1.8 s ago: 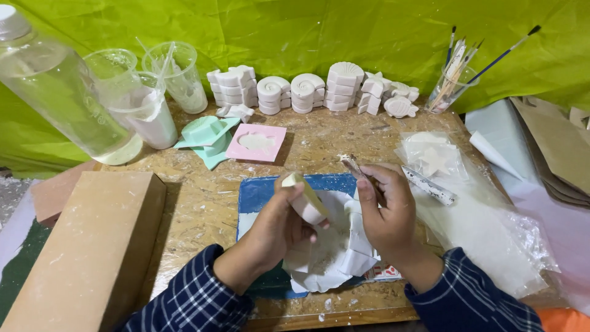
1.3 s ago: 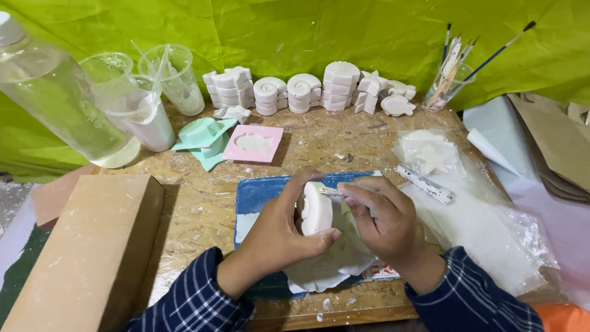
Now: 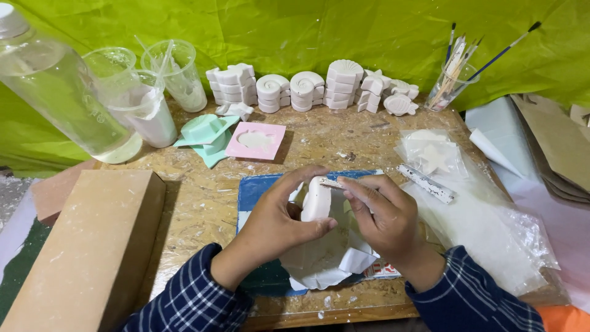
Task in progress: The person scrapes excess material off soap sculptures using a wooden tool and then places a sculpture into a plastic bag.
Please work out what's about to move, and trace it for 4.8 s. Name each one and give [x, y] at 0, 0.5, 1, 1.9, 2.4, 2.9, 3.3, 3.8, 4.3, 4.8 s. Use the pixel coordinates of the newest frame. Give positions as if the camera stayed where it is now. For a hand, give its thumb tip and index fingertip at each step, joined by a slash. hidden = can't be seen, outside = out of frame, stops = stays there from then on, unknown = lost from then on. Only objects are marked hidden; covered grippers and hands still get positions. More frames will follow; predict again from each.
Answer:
flat wooden stick: [339, 185] [339, 189] [340, 189] [342, 194] [342, 189] [337, 198] [345, 179] [341, 190] [341, 190] [350, 180]
left hand: [334, 223]/[330, 173] [330, 224]/[327, 163] [330, 228]/[327, 164] [333, 219]/[327, 158] [325, 221]/[323, 168] [321, 216]/[312, 162] [331, 223]/[318, 167] [333, 222]/[315, 172] [332, 218]/[313, 169] [331, 209]/[321, 174]
right hand: [349, 193]/[342, 178] [348, 194]/[343, 180] [350, 193]/[346, 180] [350, 197]/[346, 186] [352, 193]/[346, 181] [348, 198]/[340, 190] [355, 186]/[351, 172] [350, 194]/[344, 182] [353, 195]/[345, 181] [355, 189]/[353, 173]

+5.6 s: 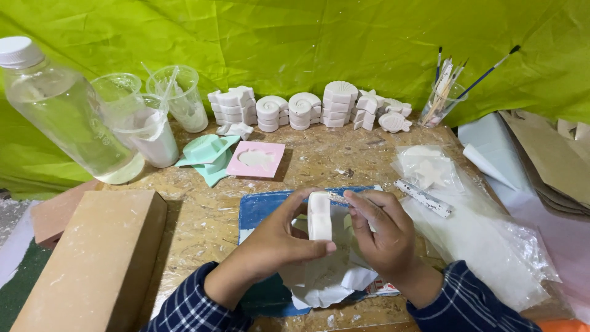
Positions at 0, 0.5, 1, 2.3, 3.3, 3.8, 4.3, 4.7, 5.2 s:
white spiral shell sculpture: [320, 216] [316, 211] [319, 209] [314, 209] [313, 205] [310, 203] [300, 194] [298, 192] [288, 194]
flat wooden stick: [347, 201] [337, 205] [336, 205] [335, 210] [340, 210] [339, 215] [336, 215] [360, 210] [348, 211]
left hand: [332, 246]/[328, 196] [330, 235]/[321, 190] [333, 238]/[326, 172] [329, 240]/[318, 166] [327, 238]/[317, 168] [321, 234]/[315, 172] [295, 202]/[303, 163] [294, 202]/[296, 156] [263, 176]/[292, 149]
right hand: [356, 208]/[350, 193] [351, 208]/[341, 197] [349, 211]/[338, 198] [349, 215]/[338, 201] [351, 215]/[344, 201] [349, 218]/[341, 208] [349, 220]/[341, 209] [358, 217]/[363, 212] [340, 219]/[349, 210]

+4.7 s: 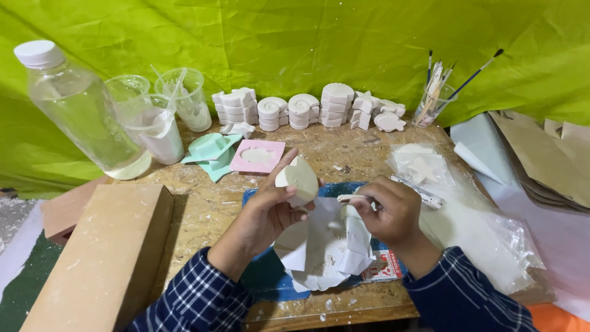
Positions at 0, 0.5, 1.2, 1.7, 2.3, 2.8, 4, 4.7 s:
white spiral shell sculpture: [298, 182] [288, 183] [306, 199] [306, 202] [316, 207] [317, 206] [337, 211] [332, 203]
flat wooden stick: [355, 198] [344, 201] [414, 212] stops
left hand: [295, 189]/[296, 150] [266, 166]/[292, 143] [283, 175]/[320, 167] [288, 176]/[318, 173] [304, 197]/[325, 185] [303, 195]/[323, 185] [334, 229]/[333, 196] [331, 220]/[323, 195]
right hand: [353, 203]/[358, 201] [337, 208]/[346, 200] [331, 265]/[303, 214] [330, 224]/[312, 172] [344, 243]/[313, 202] [353, 230]/[340, 174] [340, 219]/[353, 188] [345, 249]/[325, 213]

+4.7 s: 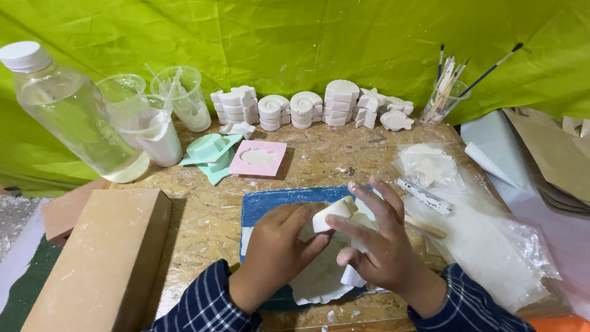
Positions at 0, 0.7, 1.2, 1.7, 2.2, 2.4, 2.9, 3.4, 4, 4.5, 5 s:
white spiral shell sculpture: [333, 215] [331, 221] [328, 218] [329, 217] [334, 223] [332, 213] [331, 214] [325, 212] [331, 227] [329, 218] [326, 216]
left hand: [332, 232]/[323, 206] [331, 235]/[324, 210] [336, 238]/[319, 210] [326, 232]/[321, 207] [330, 233]/[327, 209] [330, 232]/[322, 204] [324, 233]/[322, 205] [322, 225]/[316, 201] [333, 236]/[327, 210] [332, 230]/[322, 209] [323, 227]/[319, 205]
right hand: [346, 268]/[326, 226] [337, 234]/[337, 207] [340, 268]/[320, 241] [338, 241]/[355, 200] [350, 242]/[342, 202] [349, 272]/[320, 235] [337, 247]/[333, 212] [334, 277]/[312, 244] [350, 224]/[343, 215] [353, 257]/[333, 213] [338, 282]/[313, 246]

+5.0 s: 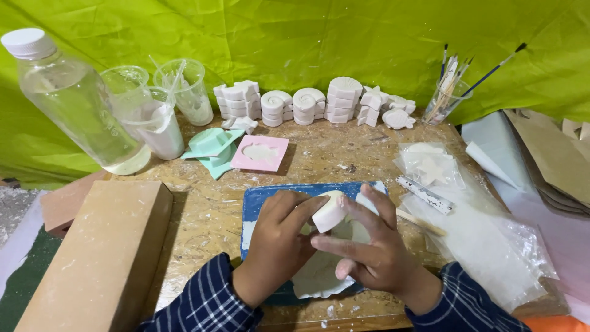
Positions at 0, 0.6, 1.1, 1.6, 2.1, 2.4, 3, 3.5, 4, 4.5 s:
white spiral shell sculpture: [329, 211] [323, 207] [338, 222] [330, 209] [325, 206] [327, 205] [338, 223] [328, 213] [327, 205] [347, 200]
left hand: [326, 222]/[323, 200] [327, 219]/[316, 195] [345, 235]/[329, 198] [326, 223]/[320, 201] [324, 219]/[315, 196] [324, 218]/[316, 197] [335, 227]/[328, 208] [334, 225]/[326, 203] [326, 218]/[324, 197] [329, 221]/[319, 190]
right hand: [341, 276]/[315, 240] [350, 245]/[340, 188] [350, 229]/[356, 206] [347, 253]/[334, 205] [348, 247]/[341, 190] [339, 261]/[331, 211] [351, 219]/[349, 214] [343, 253]/[334, 211] [337, 265]/[316, 241] [362, 210]/[372, 182]

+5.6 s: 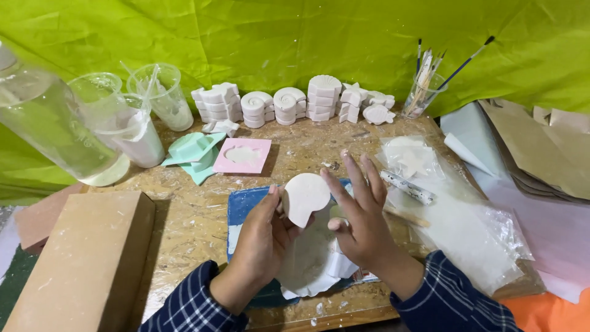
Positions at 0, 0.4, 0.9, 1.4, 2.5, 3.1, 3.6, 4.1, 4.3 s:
white spiral shell sculpture: [305, 196] [302, 193] [300, 187] [303, 196] [295, 190] [293, 192] [292, 181] [297, 182] [297, 188]
flat wooden stick: [406, 216] [406, 216] [406, 216] [406, 216] [386, 199] [398, 204] [398, 204] hidden hidden
clear plastic bag: hidden hidden hidden hidden hidden [451, 219] [458, 188] [324, 215] [307, 205]
left hand: [276, 185]/[304, 193] [279, 187]/[298, 190] [287, 190]/[299, 176] [306, 219]/[289, 178] [291, 196]/[281, 172] [288, 195]/[278, 175] [284, 191]/[294, 181] [293, 199]/[307, 189] [294, 197]/[306, 197]
right hand: [333, 222]/[324, 172] [317, 243]/[303, 187] [319, 224]/[300, 185] [330, 264]/[300, 235] [384, 211]/[384, 181] [455, 230]/[443, 230] [513, 167]/[497, 166] [343, 186]/[340, 199] [334, 155]/[330, 141]

